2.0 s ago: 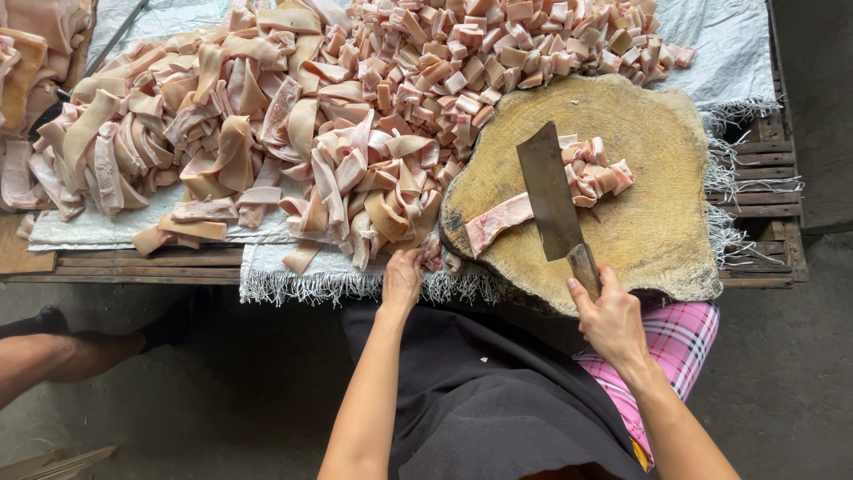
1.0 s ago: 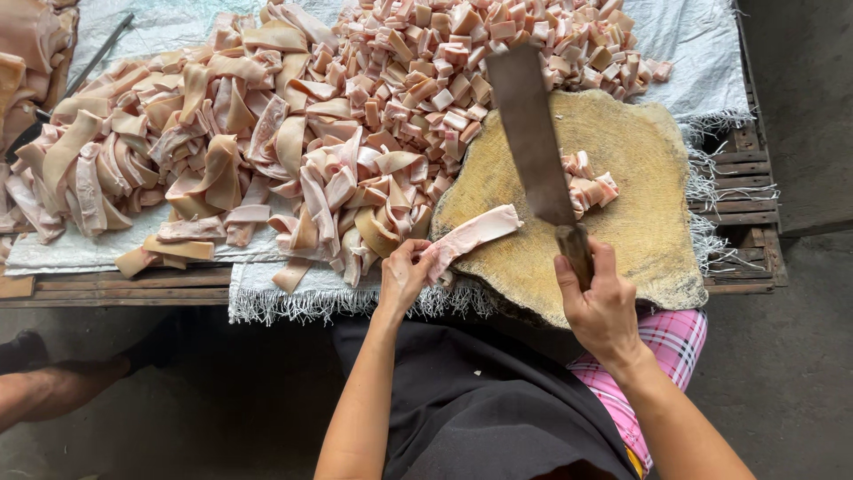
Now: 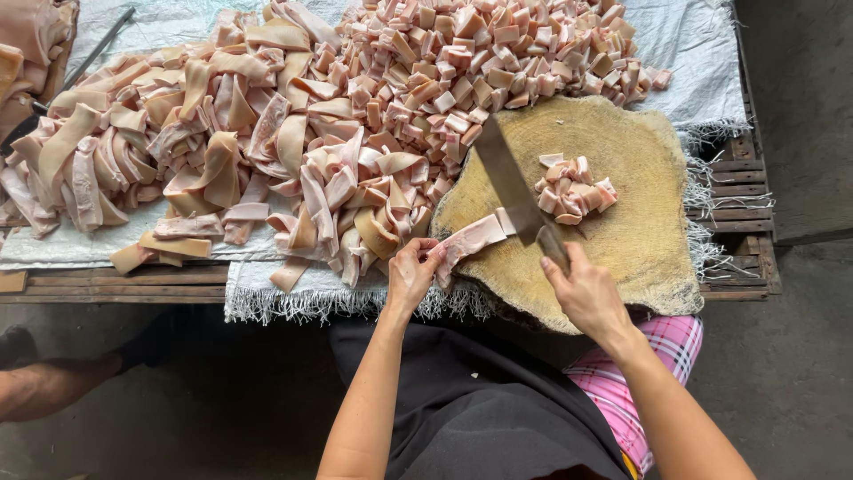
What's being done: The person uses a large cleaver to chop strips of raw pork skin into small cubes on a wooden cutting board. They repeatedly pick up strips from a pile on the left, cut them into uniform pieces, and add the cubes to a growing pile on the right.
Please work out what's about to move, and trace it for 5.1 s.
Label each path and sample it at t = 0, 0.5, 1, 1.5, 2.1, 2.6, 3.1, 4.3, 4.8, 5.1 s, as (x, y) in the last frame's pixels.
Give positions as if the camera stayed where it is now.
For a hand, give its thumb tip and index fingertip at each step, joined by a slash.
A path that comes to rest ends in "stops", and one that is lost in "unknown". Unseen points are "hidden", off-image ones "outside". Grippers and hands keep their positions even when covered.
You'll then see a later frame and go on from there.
large cleaver: (513, 189) (503, 200) (541, 124) (514, 186) (517, 191) (511, 215) (490, 221) (511, 215) (488, 217) (509, 201)
long pink pork skin strip: (468, 240) (467, 240) (458, 239) (458, 238) (466, 239) (472, 243) (478, 245) (488, 232) (478, 234) (479, 235)
left hand: (442, 249)/(433, 242) (447, 249)/(439, 242) (435, 244)/(429, 240) (436, 243)/(435, 239) (454, 238)/(445, 236) (467, 236)/(456, 234) (473, 235)/(465, 231) (478, 246)/(476, 206) (460, 235)/(452, 205) (483, 236)/(479, 221)
right hand: (548, 261)/(558, 257) (536, 267)/(550, 265) (566, 268)/(578, 254) (546, 263)/(558, 256) (553, 268)/(565, 257) (544, 284)/(558, 282) (522, 289)/(542, 279) (544, 286)/(557, 276) (510, 286)/(530, 279) (535, 267)/(545, 264)

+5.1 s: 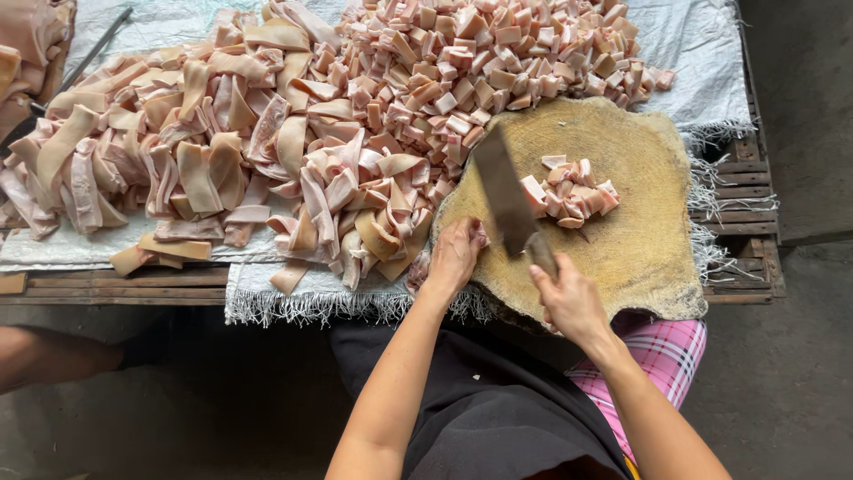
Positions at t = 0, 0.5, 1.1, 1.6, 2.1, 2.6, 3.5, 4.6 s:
large cleaver: (508, 200) (468, 232) (544, 210) (548, 206) (547, 208) (545, 209) (527, 165) (512, 197)
narrow pork skin strip: hidden hidden hidden hidden hidden (490, 231) (470, 239) (473, 238)
left hand: (482, 236)/(477, 220) (344, 219)/(333, 205) (375, 205)/(366, 187) (407, 116)/(403, 100) (403, 159)/(390, 167) (467, 236)/(464, 231) (442, 245)/(437, 241) (461, 235)/(459, 229)
right hand: (534, 268)/(544, 264) (511, 299)/(524, 282) (564, 278)/(586, 276) (564, 281)/(586, 278) (565, 281)/(587, 278) (563, 280)/(585, 275) (561, 266)/(572, 258) (546, 276)/(561, 265)

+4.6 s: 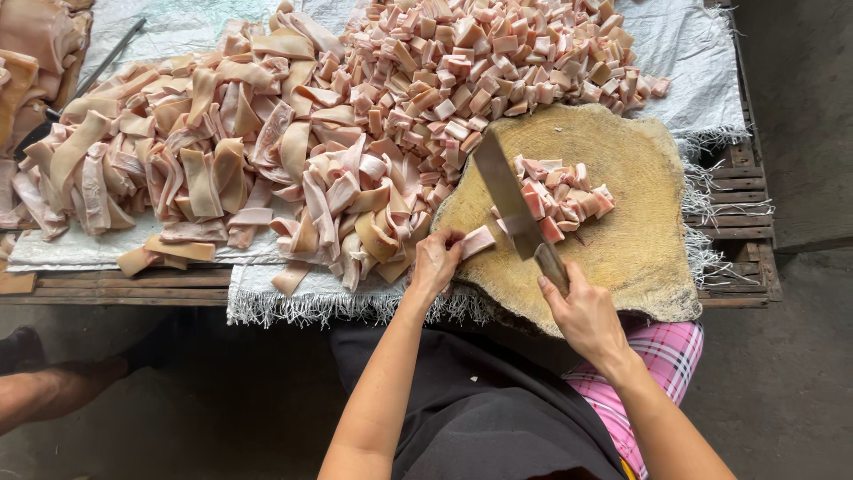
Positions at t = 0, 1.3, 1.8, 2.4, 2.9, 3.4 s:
large cleaver: (510, 203) (542, 214) stops
pale pork skin strip: (375, 239) (364, 232) (360, 238) (464, 241) (450, 247) (460, 239)
left hand: (461, 240)/(460, 234) (384, 241)/(360, 231) (364, 244)/(365, 238) (443, 247)/(441, 239) (485, 236)/(496, 228) (472, 212)/(482, 215)
right hand: (542, 280)/(558, 270) (566, 281)/(585, 274) (569, 287)/(588, 281) (559, 283)/(578, 277) (560, 281)/(580, 271) (561, 282)/(583, 267)

